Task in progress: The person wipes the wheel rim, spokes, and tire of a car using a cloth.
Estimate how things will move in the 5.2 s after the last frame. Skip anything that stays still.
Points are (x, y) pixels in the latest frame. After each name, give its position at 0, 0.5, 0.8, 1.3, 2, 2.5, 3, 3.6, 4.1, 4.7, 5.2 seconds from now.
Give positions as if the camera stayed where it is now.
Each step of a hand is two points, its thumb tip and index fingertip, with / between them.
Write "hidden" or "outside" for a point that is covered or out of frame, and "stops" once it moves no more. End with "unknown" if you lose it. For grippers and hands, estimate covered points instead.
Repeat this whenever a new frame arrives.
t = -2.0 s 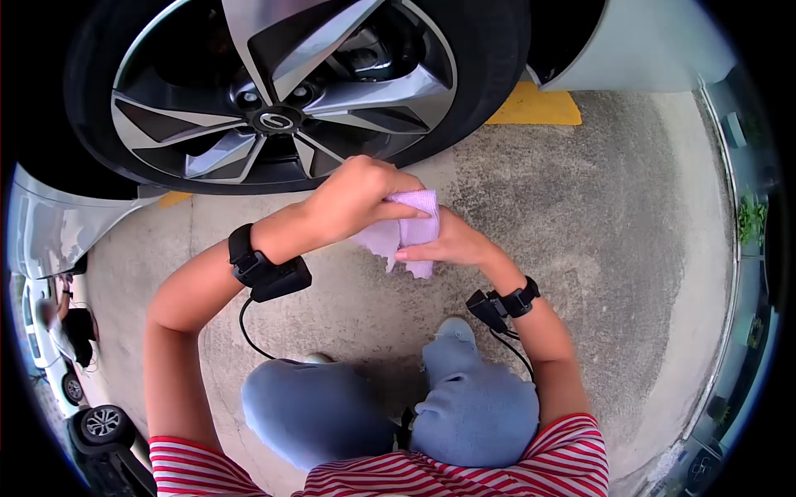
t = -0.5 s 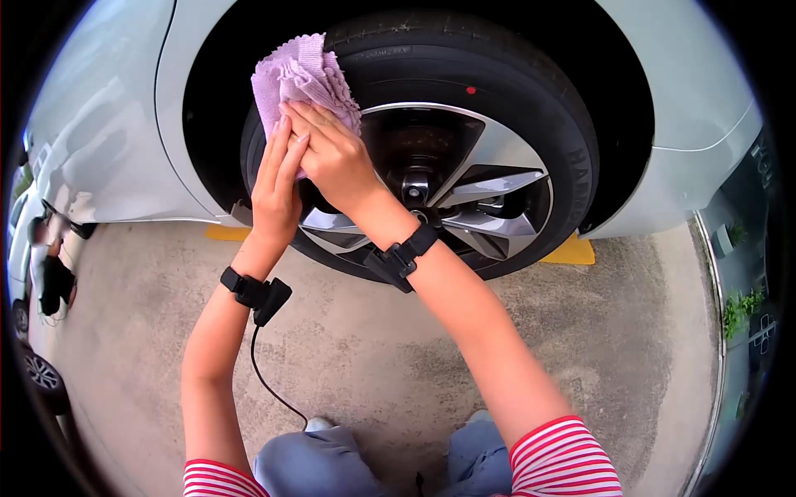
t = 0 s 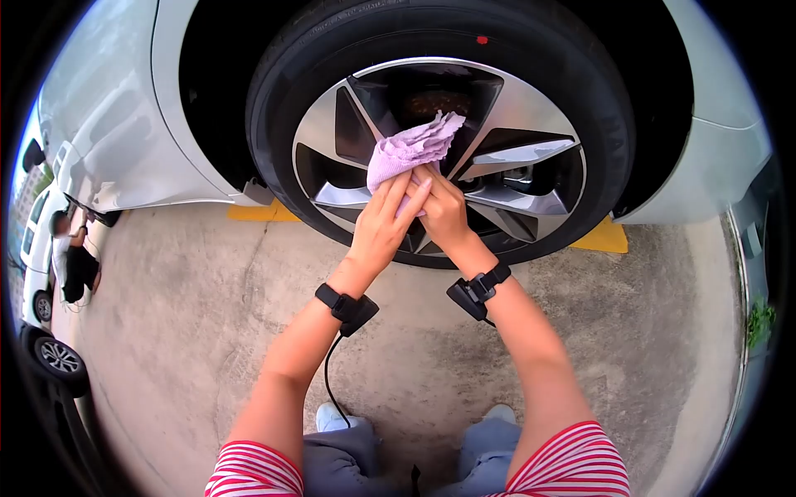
lilac microfiber cloth: (413, 147) (393, 172) (365, 135) (397, 182) (348, 192) (446, 218) (407, 239) (394, 235) (405, 219) (449, 216) (481, 297)
left hand: (402, 208)/(424, 180) (391, 213)/(390, 188) (373, 181)/(366, 147) (389, 220)/(387, 199) (359, 226)/(348, 203) (450, 245)/(442, 224) (403, 270)/(406, 252) (373, 254)/(381, 232) (428, 245)/(402, 226) (448, 258)/(465, 238) (477, 305)/(490, 280)
right hand: (408, 187)/(405, 171) (399, 198)/(393, 185) (376, 168)/(370, 157) (393, 211)/(389, 202) (352, 221)/(348, 217) (449, 240)/(445, 232) (412, 261)/(404, 254) (378, 245)/(372, 228) (415, 243)/(409, 234) (462, 251)/(456, 240) (497, 302)/(480, 286)

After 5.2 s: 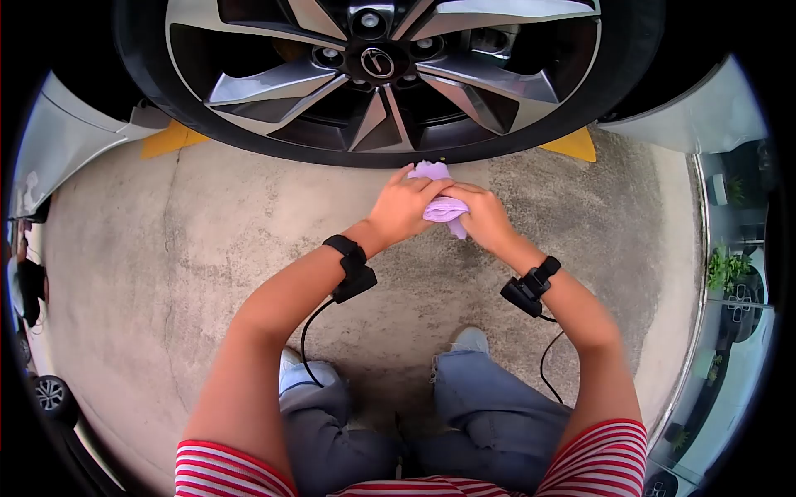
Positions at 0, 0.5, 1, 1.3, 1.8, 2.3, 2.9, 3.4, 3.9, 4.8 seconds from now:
lilac microfiber cloth: (442, 203) (541, 120) (489, 57) (493, 53) (519, 74) (451, 70) (506, 125) (478, 98) (400, 107) (469, 144)
left hand: (437, 213)/(453, 180) (501, 119)/(544, 89) (440, 109)/(463, 82) (463, 100)/(481, 73) (499, 134)/(511, 115) (421, 128)/(435, 114) (478, 166)/(496, 153) (435, 141)/(467, 125) (363, 138)/(391, 120) (426, 185)/(446, 162)
right hand: (462, 209)/(440, 188) (572, 122)/(556, 86) (474, 103)/(466, 85) (484, 93)/(480, 74) (511, 117)/(514, 101) (434, 109)/(435, 98) (491, 156)/(498, 141) (463, 130)/(464, 113) (392, 128)/(385, 113) (463, 177)/(456, 157)

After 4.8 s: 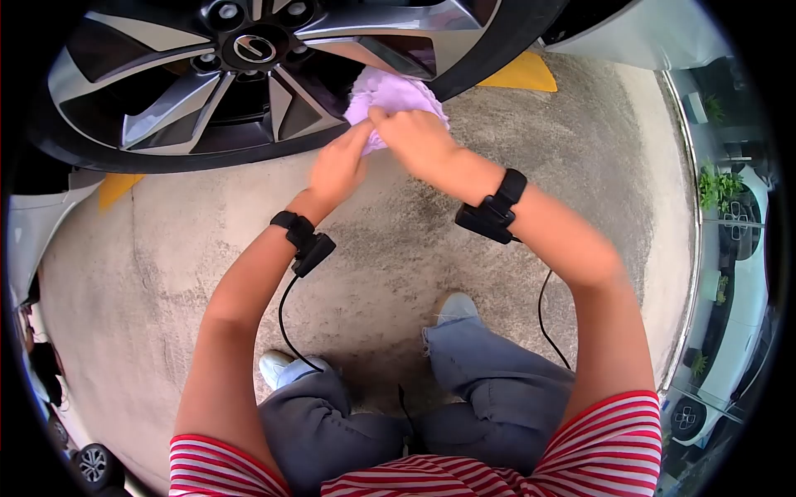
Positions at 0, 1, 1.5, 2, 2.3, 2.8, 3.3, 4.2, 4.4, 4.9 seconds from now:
lilac microfiber cloth: (393, 99) (363, 128) (336, 155) (343, 157) (343, 156) (313, 208) hidden hidden hidden outside
left hand: (358, 155)/(373, 125) (353, 238)/(360, 220) (359, 261)/(371, 240) (357, 273)/(372, 248) (357, 269)/(376, 239) (415, 178)/(504, 176) unknown
right hand: (393, 137)/(381, 118) (437, 324)/(427, 285) (392, 350)/(383, 313) (368, 359)/(359, 319) (373, 356)/(372, 313) (406, 200)/(418, 119) unknown

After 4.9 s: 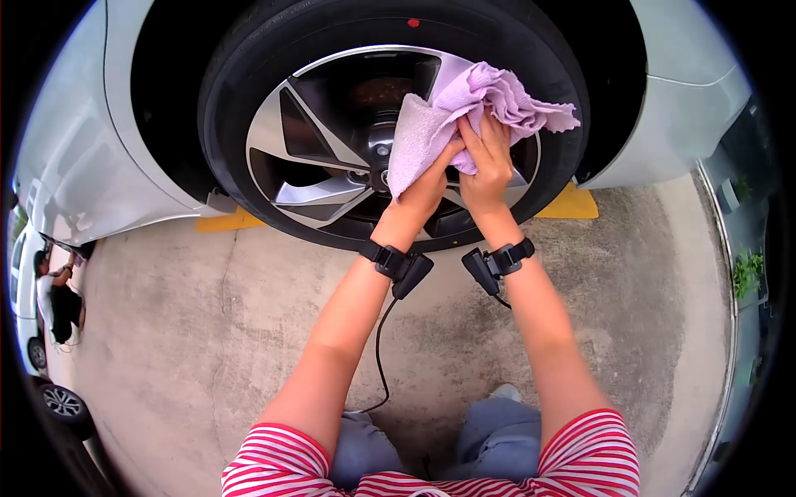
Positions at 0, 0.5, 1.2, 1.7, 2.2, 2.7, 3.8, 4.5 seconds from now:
lilac microfiber cloth: (473, 114) (504, 100) (447, 148) (486, 176) (441, 179) (492, 188) (322, 222) (288, 198)
left hand: (445, 157)/(468, 138) (481, 148)/(506, 124) (422, 187)/(441, 165) (473, 198)/(499, 174) (422, 200)/(441, 185) (509, 200)/(506, 190) (343, 242)/(343, 217) (283, 234)/(280, 218)
right hand: (459, 138)/(458, 112) (504, 117)/(501, 89) (451, 168)/(445, 152) (503, 184)/(497, 159) (449, 190)/(438, 166) (514, 203)/(506, 177) (342, 234)/(325, 221) (291, 224)/(276, 202)

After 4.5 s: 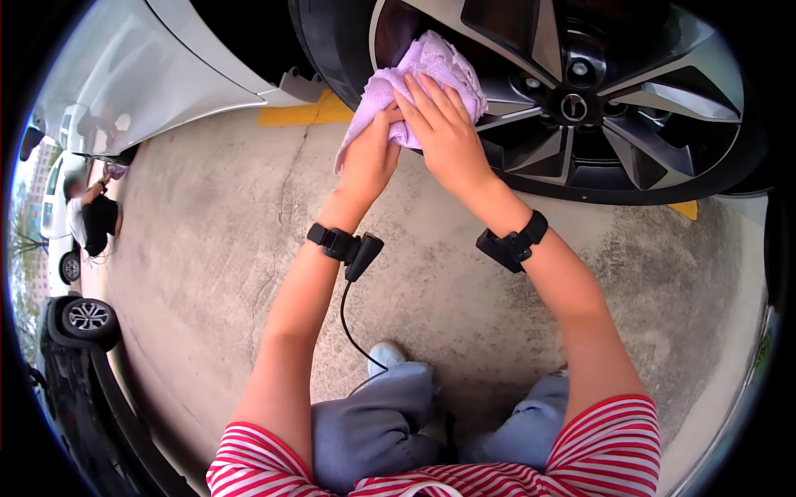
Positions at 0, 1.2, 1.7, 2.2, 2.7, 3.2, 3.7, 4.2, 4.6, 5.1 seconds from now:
lilac microfiber cloth: (417, 89) (513, 175) (528, 171) (525, 173) (522, 173) (525, 163) (490, 177) (496, 182) (498, 202) (517, 187)
left hand: (395, 139)/(398, 115) (479, 183)/(476, 145) (439, 159)/(436, 143) (437, 152)/(429, 148) (494, 206)/(487, 200) (435, 93)/(450, 122) (458, 114)/(490, 130) (470, 158)/(490, 133) (486, 182)/(505, 148) (488, 195)/(488, 155)
right hand: (418, 127)/(401, 92) (521, 149)/(510, 143) (536, 140)/(534, 128) (538, 145)/(539, 133) (528, 129)/(529, 131) (544, 126)/(541, 124) (498, 184)/(482, 170) (521, 146)/(516, 141) (514, 192)/(511, 157) (532, 164)/(522, 143)

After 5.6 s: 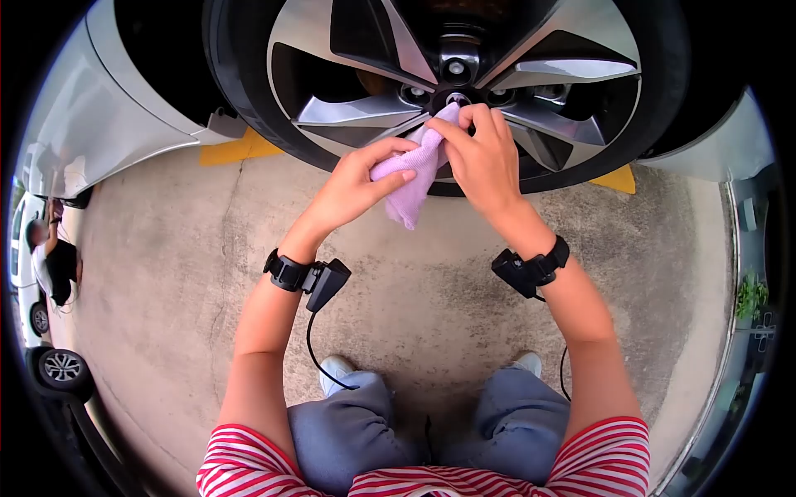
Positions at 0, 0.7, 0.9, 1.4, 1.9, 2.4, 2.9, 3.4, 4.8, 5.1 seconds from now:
lilac microfiber cloth: (415, 168) (361, 113) (339, 111) (314, 115) (395, 125) (296, 12) (403, 47) (310, 38) (416, 142) (436, 156)
left hand: (412, 174)/(415, 152) (333, 146)/(337, 129) (312, 145)/(314, 130) (298, 150)/(292, 133) (375, 161)/(371, 137) (266, 81)/(254, 57) (371, 115)/(373, 101) (337, 96)/(333, 84) (420, 172)/(422, 165) (426, 184)/(423, 176)
right hand: (448, 139)/(440, 123) (360, 140)/(327, 111) (340, 132)/(306, 113) (318, 131)/(282, 118) (400, 146)/(373, 113) (287, 55)/outside (403, 103)/(380, 67) (321, 81)/(279, 66) (419, 174)/(389, 151) (426, 181)/(409, 154)

